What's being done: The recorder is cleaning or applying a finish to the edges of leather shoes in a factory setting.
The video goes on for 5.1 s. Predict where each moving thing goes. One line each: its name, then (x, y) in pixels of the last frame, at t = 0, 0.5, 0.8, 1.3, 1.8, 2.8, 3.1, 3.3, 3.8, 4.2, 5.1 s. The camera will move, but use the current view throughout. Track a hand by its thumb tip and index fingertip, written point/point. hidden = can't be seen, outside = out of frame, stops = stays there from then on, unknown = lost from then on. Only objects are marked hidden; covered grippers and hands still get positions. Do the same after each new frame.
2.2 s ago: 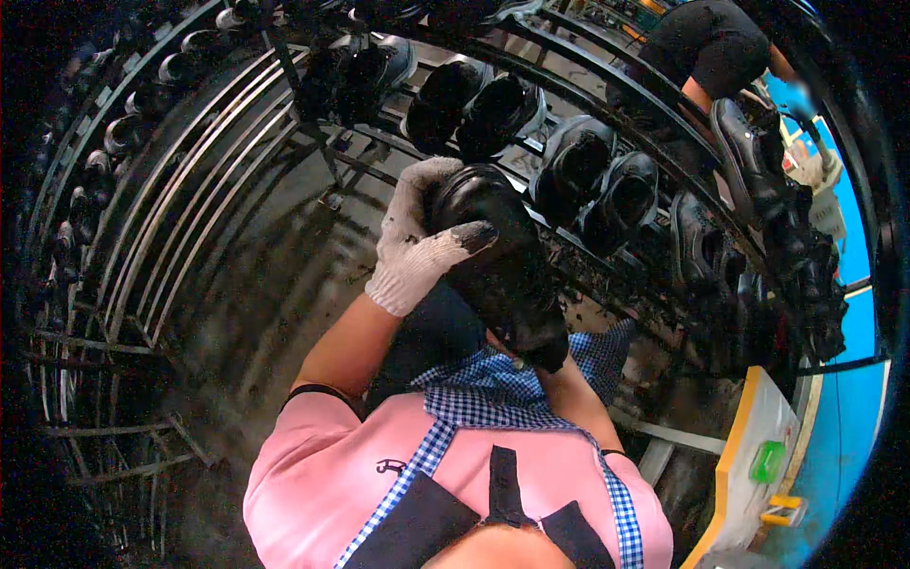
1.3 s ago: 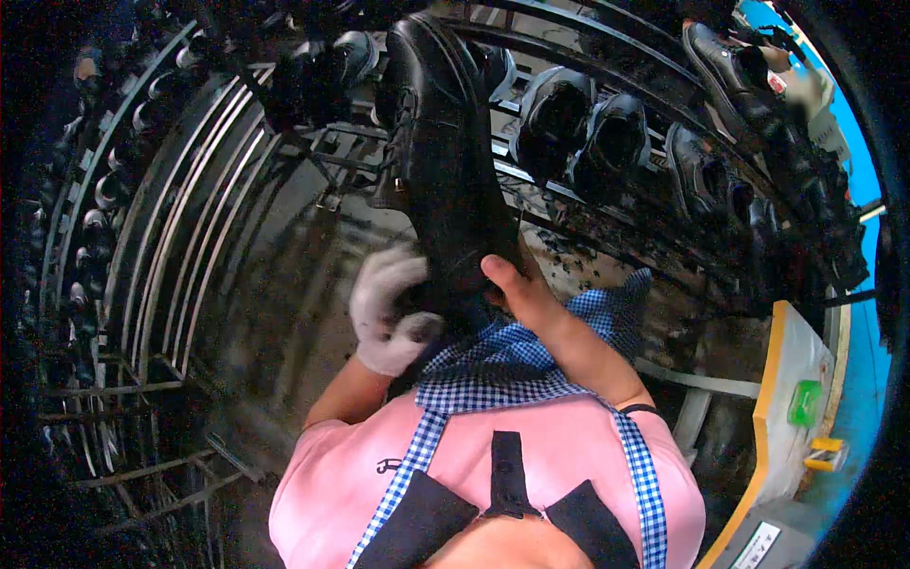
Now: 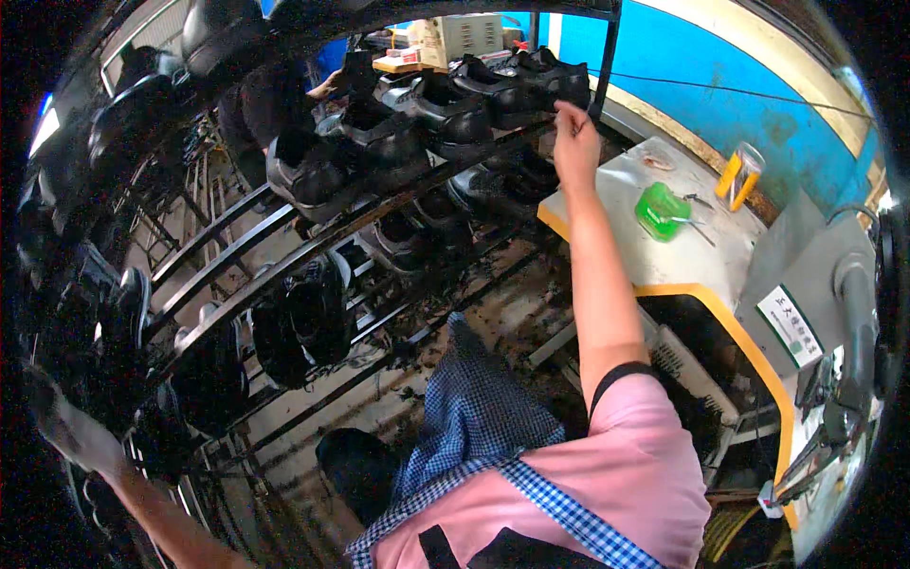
black leather shoe: (567, 78) (567, 78) (543, 73) (565, 129) (434, 347) (349, 433) (349, 448) (353, 457) (373, 467) (378, 466) (324, 439)
metal tweezers: hidden hidden hidden (604, 110) hidden hidden (391, 424) (395, 435) (422, 429) (420, 448) (421, 394)
right hand: (561, 113)/(559, 104) (574, 86)/(565, 65) (557, 94)/(554, 80) (592, 137)/(614, 136) (548, 370)/(554, 349) (381, 386)/(348, 376) (394, 397)/(362, 395) (393, 403)/(393, 397) (417, 411)/(407, 407) (425, 417)/(416, 414) (441, 419)/(432, 406)

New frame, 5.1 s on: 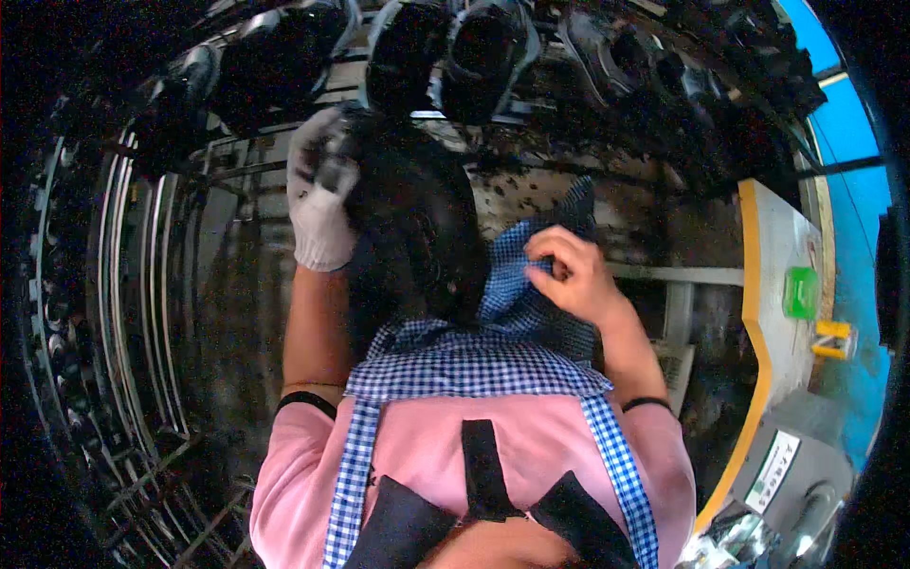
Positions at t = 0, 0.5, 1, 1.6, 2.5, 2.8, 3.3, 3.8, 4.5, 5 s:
black leather shoe: (412, 220) (493, 196) (493, 225) (505, 214) (457, 180) (512, 214) (696, 170) (825, 148) stops
metal tweezers: (572, 249) (596, 216) (603, 213) (612, 211) (576, 230) hidden hidden hidden (806, 90) (765, 123)
left hand: (354, 160)/(339, 113) (400, 218)/(432, 222) (455, 228)/(475, 207) (495, 236)/(510, 207) (434, 220)/(433, 179) (507, 275)/(529, 245) (681, 214)/(659, 108) (558, 246)/(570, 226) (492, 235)/(504, 219) (488, 257)/(503, 243)
right hand: (532, 277)/(536, 257) (524, 254)/(565, 163) (509, 258)/(531, 176) (544, 212)/(550, 210) (526, 258)/(535, 221) (521, 293)/(586, 201) (662, 273)/(698, 264) (826, 186)/(812, 183) (795, 99)/(804, 101) unknown

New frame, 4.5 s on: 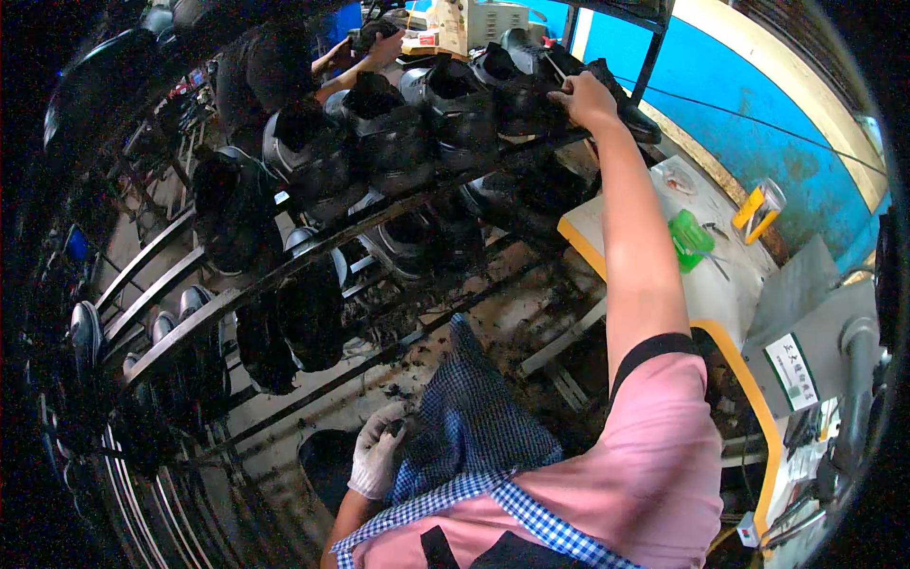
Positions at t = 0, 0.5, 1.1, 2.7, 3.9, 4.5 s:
black leather shoe: (560, 78) (585, 108) (425, 427) (349, 433) (360, 439) (363, 434)
metal tweezers: (559, 73) (532, 162) (468, 348) (406, 438) (431, 422) (450, 388)
left hand: (392, 429)/(399, 409) (406, 441)/(412, 423) (418, 440)/(421, 435) (393, 443)/(383, 425) (390, 454)/(381, 432) (383, 461)/(371, 435)
right hand: (556, 93)/(566, 83) (620, 61)/(629, 71) (432, 383)/(419, 356) (398, 408)/(385, 404) (415, 388)/(412, 388) (417, 414)/(407, 399)

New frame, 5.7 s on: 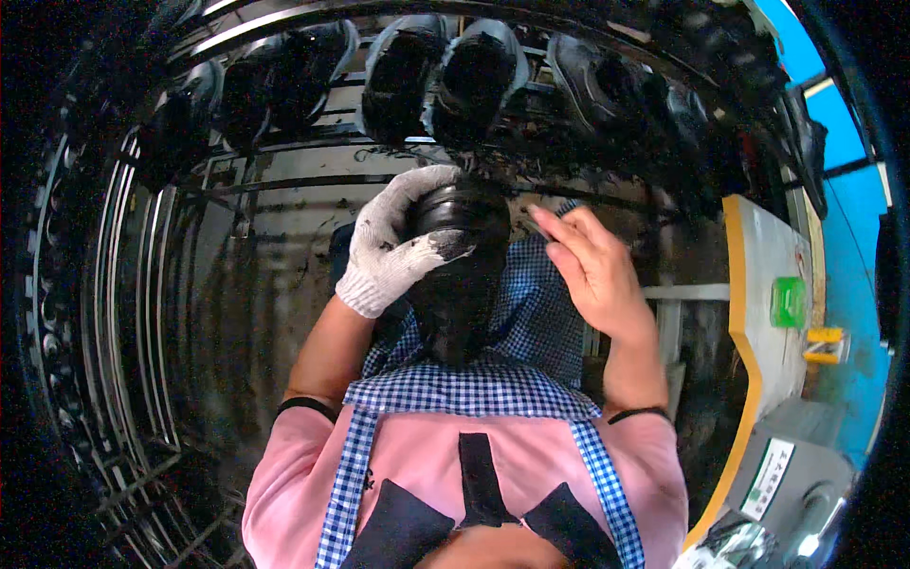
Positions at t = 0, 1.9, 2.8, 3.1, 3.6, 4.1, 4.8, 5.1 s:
black leather shoe: (459, 263) (487, 280) (454, 253) (440, 238) (498, 230) (821, 225) (617, 250) (649, 194)
metal tweezers: (537, 228) (529, 217) hidden hidden (612, 260) (645, 267) (691, 279) (599, 288)
left hand: (462, 246)/(446, 177) (486, 269)/(475, 198) (425, 216)/(418, 166) (333, 165)/(352, 152) (380, 207)/(374, 177) (426, 215)/(447, 187) (441, 235)/(479, 210) (524, 268)/(510, 182)
right hand: (551, 243)/(539, 209) (566, 248)/(540, 222) (552, 270)/(562, 208) (512, 335)/(533, 261) (577, 285)/(575, 252) (748, 318)/(763, 298) (654, 306)/(663, 242) (562, 272)/(603, 230)

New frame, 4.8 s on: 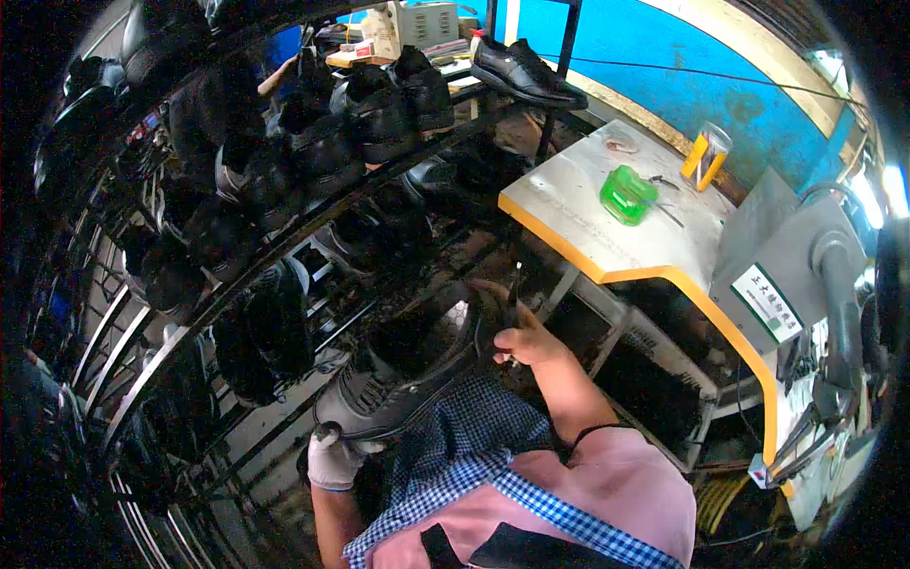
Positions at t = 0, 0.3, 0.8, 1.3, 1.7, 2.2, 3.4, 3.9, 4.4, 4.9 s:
black leather shoe: (408, 363) (400, 303) (484, 112) (484, 75) (484, 75) (484, 75) hidden hidden hidden hidden
black leather shoe: (424, 88) (424, 88) (424, 88) (424, 88) (426, 86) (461, 111) (349, 426) (367, 429) (343, 414) (338, 427)
metal tweezers: (513, 296) (456, 374) (549, 119) (488, 99) (445, 89) hidden (405, 402) (387, 396) (437, 503) hidden
left hand: (329, 434)/(346, 395) (397, 409)/(337, 369) (400, 424)/(384, 396) (390, 441)/(379, 418) (393, 448)/(385, 425) (394, 437)/(389, 419) (387, 438)/(375, 413) (358, 416)/(378, 398) (385, 420)/(381, 409) (429, 447)/(413, 444)
right hand: (499, 348)/(473, 295) (420, 390)/(422, 337) (518, 122)/(513, 120) (467, 125)/(486, 110) (427, 124)/(467, 84) (470, 145)/(515, 116) (385, 414)/(378, 406) (383, 400)/(382, 392) (424, 481)/(423, 474) (411, 398)/(395, 382)

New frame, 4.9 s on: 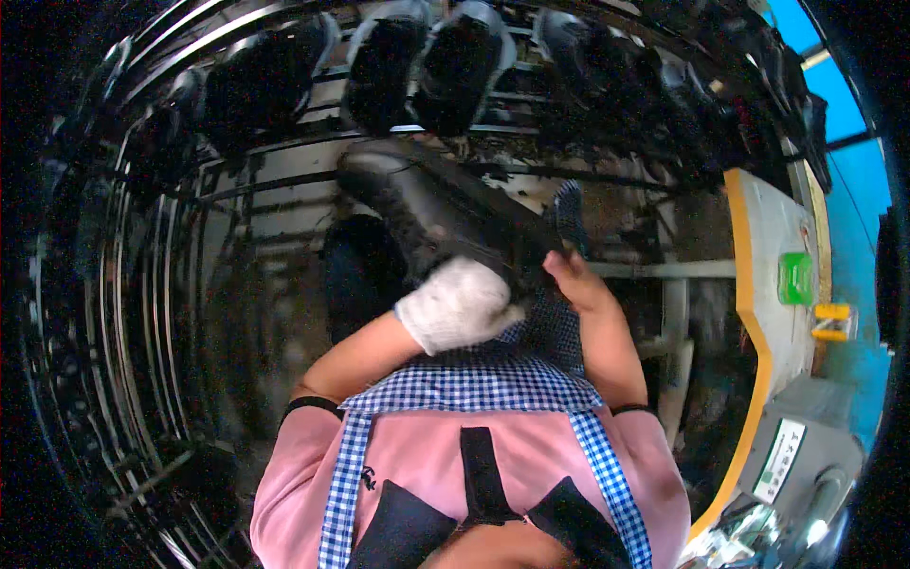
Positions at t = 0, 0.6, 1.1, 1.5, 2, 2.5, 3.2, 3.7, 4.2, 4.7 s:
black leather shoe: (452, 228) (463, 221) (456, 285) (456, 290) (456, 286) (454, 277) (412, 238) (463, 214) (598, 202) (783, 82)
metal tweezers: hidden hidden (489, 234) (489, 235) (501, 232) (492, 211) hidden hidden hidden hidden
left hand: (513, 317)/(497, 300) (400, 208)/(363, 153) (464, 267)/(446, 188) (464, 268)/(448, 195) (465, 264)/(450, 193) (461, 255)/(447, 183) (282, 173)/(330, 150) (351, 203)/(342, 169) (380, 196)/(392, 170) (426, 246)/(431, 218)
right hand: (539, 255)/(522, 224) (523, 257)/(519, 238) (538, 260)/(507, 235) (538, 261)/(505, 236) (549, 260)/(517, 236) (533, 239)/(507, 213) (503, 325)/(519, 257) (566, 271)/(562, 244) (642, 304)/(649, 267) (771, 108)/(789, 123)

